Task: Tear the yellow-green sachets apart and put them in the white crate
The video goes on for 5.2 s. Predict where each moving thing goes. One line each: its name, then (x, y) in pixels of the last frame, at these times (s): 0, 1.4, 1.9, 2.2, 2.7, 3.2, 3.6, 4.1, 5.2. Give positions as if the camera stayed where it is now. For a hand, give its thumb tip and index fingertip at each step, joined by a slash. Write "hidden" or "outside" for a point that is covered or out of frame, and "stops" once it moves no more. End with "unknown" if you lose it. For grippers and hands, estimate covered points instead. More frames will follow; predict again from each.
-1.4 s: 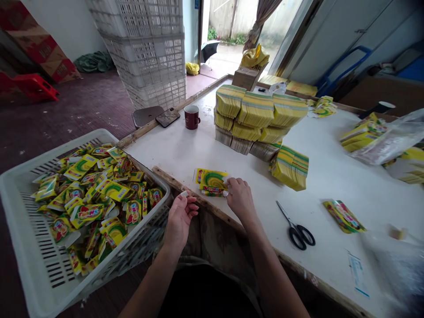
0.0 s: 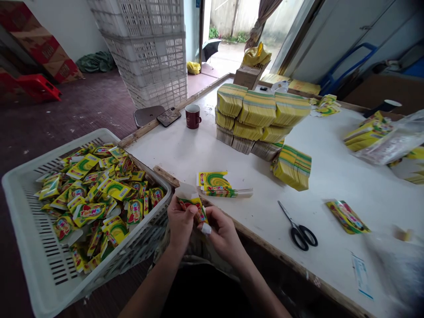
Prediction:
yellow-green packet: (192, 205) (222, 215) (216, 223) (217, 219) (213, 213) (213, 212) (211, 212) (211, 212) (216, 213)
left hand: (195, 206)/(192, 195) (224, 231)/(219, 201) (217, 227)/(212, 200) (214, 223)/(214, 205) (213, 220)/(214, 198) (213, 219)/(210, 196) (214, 224)/(209, 196) (214, 225)/(210, 198) (212, 225)/(212, 201)
right hand: (199, 224)/(198, 220) (221, 204)/(215, 191) (213, 224)/(205, 198) (220, 217)/(210, 194) (219, 219)/(213, 194) (221, 219)/(209, 199) (218, 222)/(205, 211) (215, 223)/(205, 214) (217, 222)/(218, 205)

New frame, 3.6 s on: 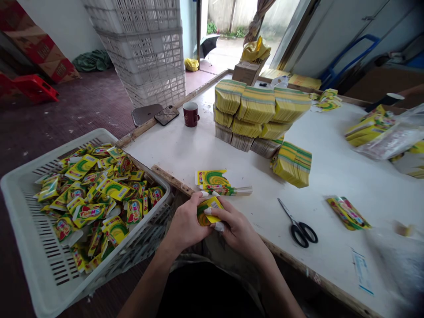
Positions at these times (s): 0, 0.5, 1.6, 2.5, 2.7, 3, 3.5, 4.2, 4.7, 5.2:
yellow-green packet: (209, 211) (209, 211) (214, 213) (211, 214) (211, 214) (215, 211) (209, 208) (78, 231) stops
yellow-green packet: (212, 178) (212, 178) (212, 178) (212, 178) (212, 178) (212, 178) (212, 178) (212, 178) (181, 200) (202, 196)
left hand: (213, 223)/(208, 195) (213, 223)/(208, 197) (211, 224)/(211, 200) (215, 226)/(209, 203) (214, 225)/(209, 203) (211, 219)/(210, 200) (209, 216)/(205, 198) (171, 189)/(181, 187) (156, 194)/(183, 191) (188, 195)/(191, 190)
right hand: (217, 221)/(203, 210) (214, 221)/(204, 213) (216, 221)/(216, 204) (219, 224)/(214, 219) (218, 223)/(213, 216) (214, 220)/(219, 195) (217, 207)/(213, 189) (230, 189)/(227, 176) (189, 230)/(196, 203) (215, 209)/(210, 206)

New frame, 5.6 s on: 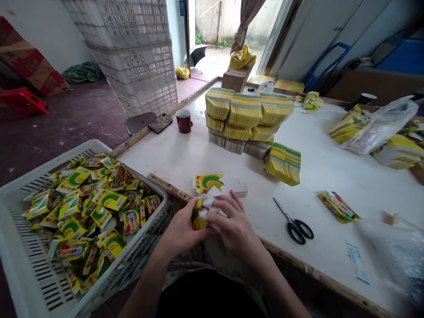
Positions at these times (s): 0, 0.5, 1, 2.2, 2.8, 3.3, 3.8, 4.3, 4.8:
yellow-green packet: (204, 213) (216, 216) (212, 212) (125, 209) (93, 216) stops
yellow-green packet: (209, 182) (209, 182) (209, 182) (209, 182) (204, 186) (204, 185) (203, 183) (186, 205) (192, 205)
left hand: (213, 232)/(203, 200) (215, 229)/(211, 204) (209, 223)/(203, 200) (136, 213)/(145, 198) (178, 199)/(178, 193) (189, 201)/(188, 198) (190, 203)/(189, 200) (168, 203)/(185, 192) (181, 210)/(189, 197)
right hand: (213, 219)/(205, 211) (212, 207)/(207, 193) (218, 212)/(210, 195) (225, 197)/(225, 179) (228, 195)/(220, 181) (221, 195)/(213, 182) (219, 194)/(215, 187) (195, 223)/(203, 221) (203, 217)/(203, 215)

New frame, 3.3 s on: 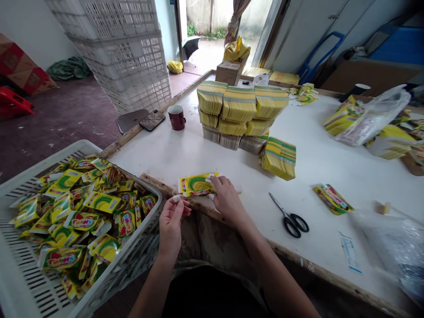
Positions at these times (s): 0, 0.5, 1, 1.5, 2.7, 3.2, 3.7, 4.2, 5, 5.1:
yellow-green packet: (198, 185) (197, 182) (177, 208) (184, 207) (211, 217) (205, 218) (202, 214) (202, 213) (203, 217) (206, 215)
left hand: (183, 201)/(183, 198) (184, 203)/(185, 199) (160, 205)/(179, 192) (175, 212)/(184, 197) (213, 228)/(206, 201) (213, 227)/(204, 200) (205, 222)/(197, 202) stops
right hand: (217, 192)/(209, 179) (215, 192)/(211, 185) (191, 223)/(199, 221) (199, 217)/(198, 215) (208, 206)/(200, 200) (204, 219)/(197, 196) (210, 219)/(200, 205) (207, 223)/(202, 213) (212, 222)/(209, 211) (212, 218)/(210, 200)

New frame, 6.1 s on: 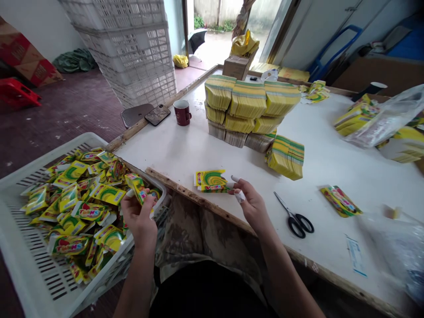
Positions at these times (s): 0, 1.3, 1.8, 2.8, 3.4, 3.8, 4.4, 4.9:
yellow-green packet: (211, 179) (200, 177) (193, 182) (188, 205) (197, 201) (196, 211) (210, 219) (200, 207)
left hand: (158, 196)/(146, 192) (162, 193)/(170, 191) (175, 195)/(185, 187) (175, 206)/(189, 191) (186, 200)/(193, 195) (214, 228)/(207, 196) (217, 232)/(212, 204) (203, 217)/(198, 196)
right hand: (234, 191)/(230, 181) (223, 184)/(217, 170) (216, 190)/(217, 178) (196, 220)/(199, 202) (219, 205)/(211, 201) (213, 216)/(204, 206) (212, 207)/(206, 196) (212, 210)/(204, 194)

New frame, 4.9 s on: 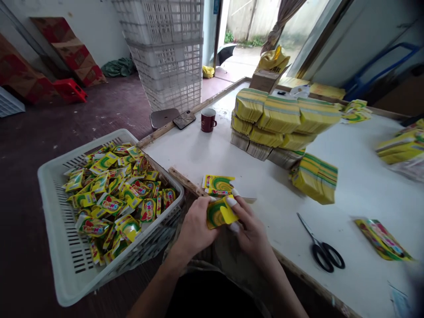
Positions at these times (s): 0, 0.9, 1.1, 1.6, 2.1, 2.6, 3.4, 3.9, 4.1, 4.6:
yellow-green packet: (221, 213) (220, 212) (187, 213) (98, 214) stops
yellow-green packet: (219, 184) (219, 184) (219, 184) (220, 187) (228, 190) (205, 207) (223, 221) (233, 225) (224, 223) (224, 218)
left hand: (220, 224)/(217, 202) (219, 222)/(213, 202) (158, 196)/(172, 187) (206, 201)/(206, 189) (221, 202)/(226, 196) (198, 206)/(205, 199) (235, 232)/(227, 204) (232, 238)/(234, 212) (230, 229)/(227, 202) (223, 230)/(221, 207)
right hand: (230, 218)/(224, 201) (231, 211)/(233, 190) (237, 198)/(236, 180) (237, 202)/(240, 189) (235, 207)/(241, 197) (210, 226)/(214, 210) (239, 216)/(252, 190) (234, 215)/(227, 199) (227, 224)/(218, 204) (233, 225)/(225, 221)

